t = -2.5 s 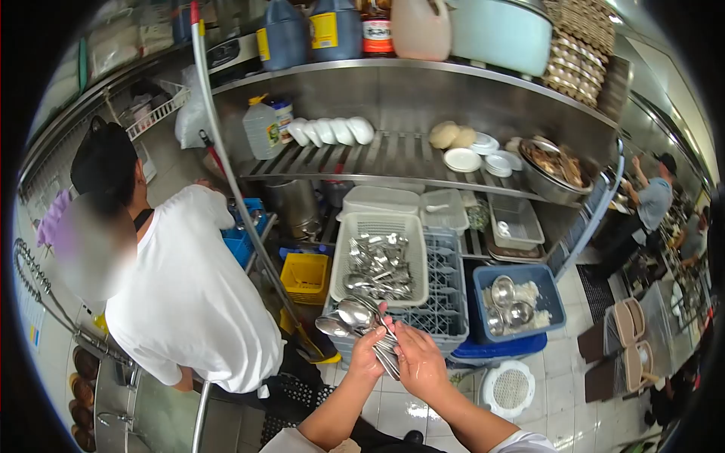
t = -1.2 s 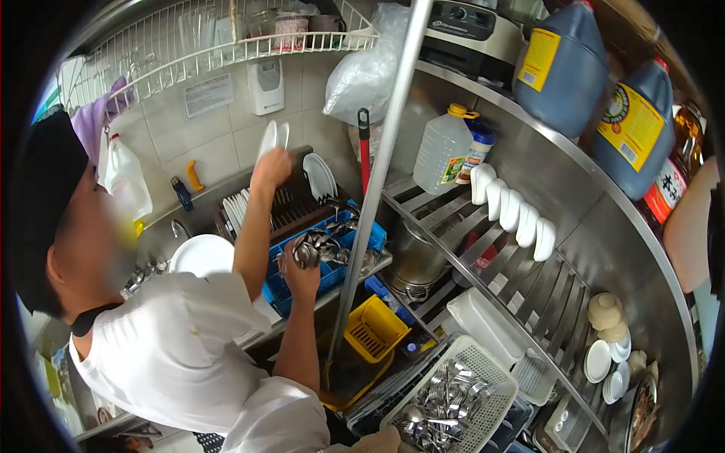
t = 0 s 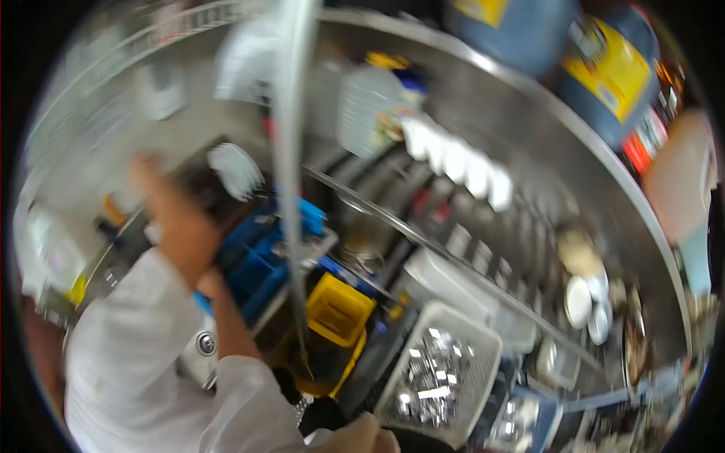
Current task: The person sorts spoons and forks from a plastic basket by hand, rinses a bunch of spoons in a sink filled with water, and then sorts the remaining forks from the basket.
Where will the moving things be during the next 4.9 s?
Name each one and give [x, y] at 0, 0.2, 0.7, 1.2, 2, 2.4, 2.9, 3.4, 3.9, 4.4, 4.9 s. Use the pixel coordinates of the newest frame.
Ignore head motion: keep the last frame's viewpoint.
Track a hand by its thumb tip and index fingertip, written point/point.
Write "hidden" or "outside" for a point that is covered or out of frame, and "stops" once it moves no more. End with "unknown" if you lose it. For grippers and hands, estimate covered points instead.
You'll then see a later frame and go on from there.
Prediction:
bunch of large steel serving spoons: hidden [411, 398] [413, 398] [476, 396] [524, 408] [510, 394] [510, 425] [493, 431] [497, 378] [538, 395] [536, 403]
left hand: [203, 263]/[196, 254] [220, 262]/[220, 264] [292, 312]/[268, 300] [469, 365]/[472, 355] [459, 369]/[451, 358] [470, 368]/[476, 360] [461, 400]/[465, 391] [451, 415]/[453, 414] [499, 374]/[498, 369] [465, 380]/[474, 370] [467, 389]/[469, 389]
right hand: [475, 451]/[479, 443] [480, 444]/[485, 432] [428, 403]/[426, 396] [479, 401]/[474, 399] [520, 411]/[515, 412] [505, 402]/[502, 399] [502, 428]/[500, 425] [488, 437]/[485, 432] [495, 379]/[493, 369] [543, 390]/[529, 396] [533, 401]/[529, 403]

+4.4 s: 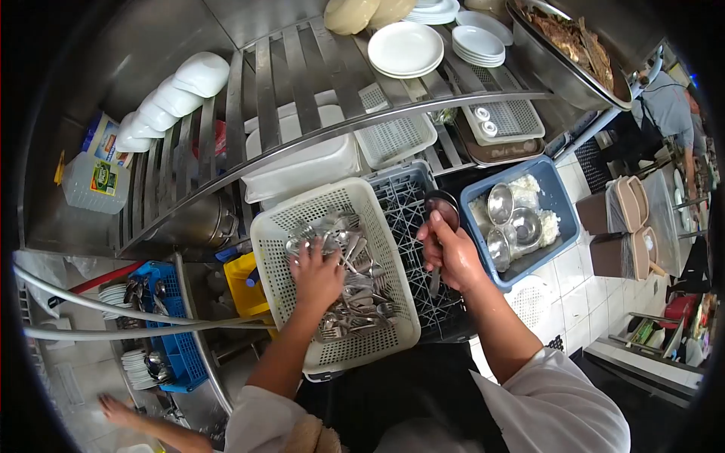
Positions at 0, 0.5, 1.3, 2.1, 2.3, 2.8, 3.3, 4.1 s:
bunch of large steel serving spoons: [441, 220] [450, 231] [349, 301] [204, 366] [117, 358] [138, 307] [133, 294] [133, 294]
left hand: [340, 267]/[340, 248] [362, 268]/[367, 264] [318, 309]/[316, 298] [195, 383]/[190, 366] [116, 352]/[119, 347] [142, 307]/[135, 309] [146, 341]/[137, 337] [319, 223]/[313, 223]
right hand: [435, 210]/[423, 233] [435, 238]/[433, 242] [336, 321]/[350, 322] [202, 427]/[180, 393] [220, 398]/[211, 374] [288, 398]/[287, 374] [326, 254]/[341, 244] [347, 265]/[344, 254]

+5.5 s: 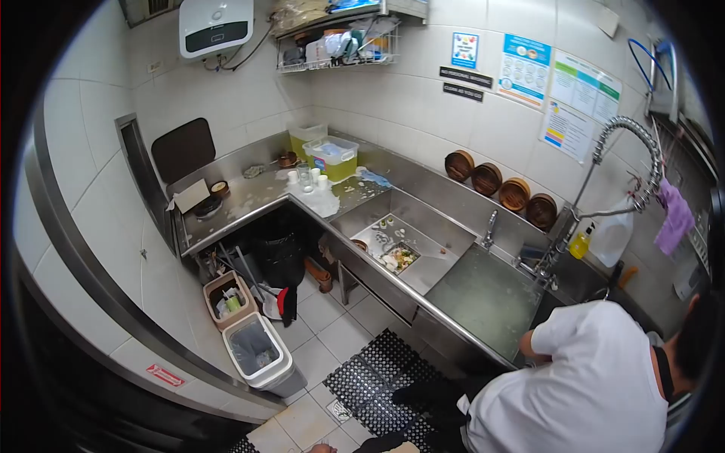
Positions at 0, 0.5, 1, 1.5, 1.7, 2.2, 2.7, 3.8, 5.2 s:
left hand: [326, 420]/[328, 421] [294, 218]/[307, 221] [320, 366]/[321, 372] outside outside unknown
right hand: [512, 363]/[512, 350] [482, 338]/[481, 329] [520, 353]/[517, 339] unknown

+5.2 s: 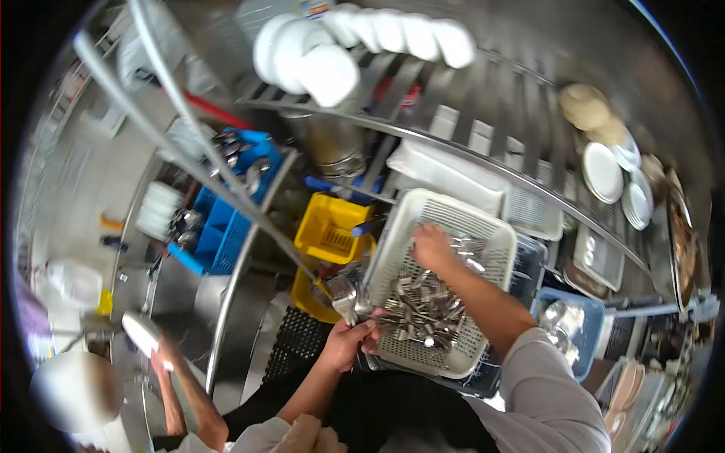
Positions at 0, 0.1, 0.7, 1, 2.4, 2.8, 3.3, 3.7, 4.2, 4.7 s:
bunch of steel forks: [352, 314] [345, 318] [278, 373] [255, 376] [415, 272] [449, 278] [418, 282] [442, 299] [402, 360] [402, 300]
small white soup spoon: [419, 249] [418, 250] [238, 243] [210, 225] hidden hidden hidden hidden hidden hidden
left hand: [372, 322]/[379, 309] [365, 326]/[372, 314] [288, 367]/[294, 371] [267, 374]/[274, 382] [433, 259]/[433, 264] [449, 253]/[465, 267] [433, 269]/[436, 271] [423, 264]/[456, 273] [413, 363]/[421, 362] [414, 295]/[430, 294]
right hand: [413, 249]/[417, 231] [418, 253]/[418, 240] [229, 248]/[218, 235] [204, 226]/[204, 220] [482, 254]/[481, 246] [465, 259]/[471, 249] [475, 297]/[474, 292] [446, 268]/[446, 257] [471, 263]/[468, 250] [451, 297]/[454, 292]

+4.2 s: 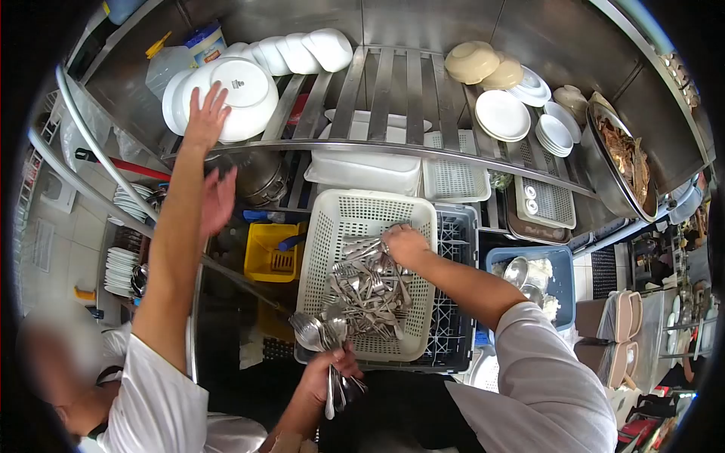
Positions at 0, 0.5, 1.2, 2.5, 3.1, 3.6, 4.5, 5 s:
bunch of steel forks: [326, 345] [315, 291] [262, 355] [279, 365] [234, 376] [224, 388] [229, 410] [234, 413]
left hand: [337, 346]/[349, 345] [319, 282]/[343, 280] [260, 341]/[264, 338] [282, 364]/[286, 347] [231, 373]/[237, 364] [232, 392]/[235, 384] [234, 406]/[233, 401] [236, 404]/[237, 399]
right hand: [391, 243]/[385, 233] [343, 272]/[347, 268] [350, 236]/[352, 234] [297, 333]/[306, 314] [346, 323]/[346, 315] [340, 320]/[340, 308] [359, 326]/[360, 317] [343, 256]/[351, 256]

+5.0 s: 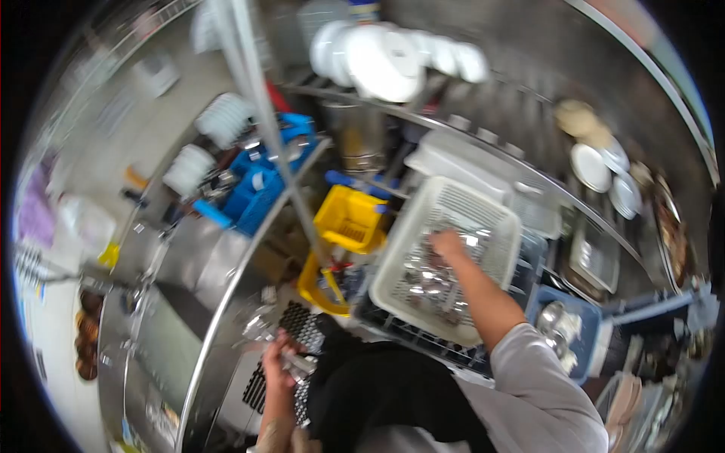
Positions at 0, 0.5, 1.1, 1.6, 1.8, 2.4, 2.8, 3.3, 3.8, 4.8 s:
bunch of steel forks: [272, 343] [251, 344] [264, 327] [264, 334] [264, 329] [281, 323] [292, 334] [315, 317] [358, 273] [344, 292]
left hand: [281, 334]/[283, 330] [256, 334]/[259, 329] [274, 324]/[275, 320] [275, 331]/[275, 325] [273, 327]/[273, 325] [295, 324]/[295, 320] [304, 335]/[303, 331] [329, 318]/[329, 313] [358, 279]/[369, 267] [357, 313]/[354, 296]
right hand: [432, 236]/[437, 240] [419, 234]/[421, 231] [490, 218]/[470, 225] [434, 258]/[439, 247] [433, 268]/[438, 258] [430, 270]/[433, 257] [441, 245]/[449, 239] [464, 275]/[461, 291] [373, 292]/[369, 264] [400, 210]/[393, 204]

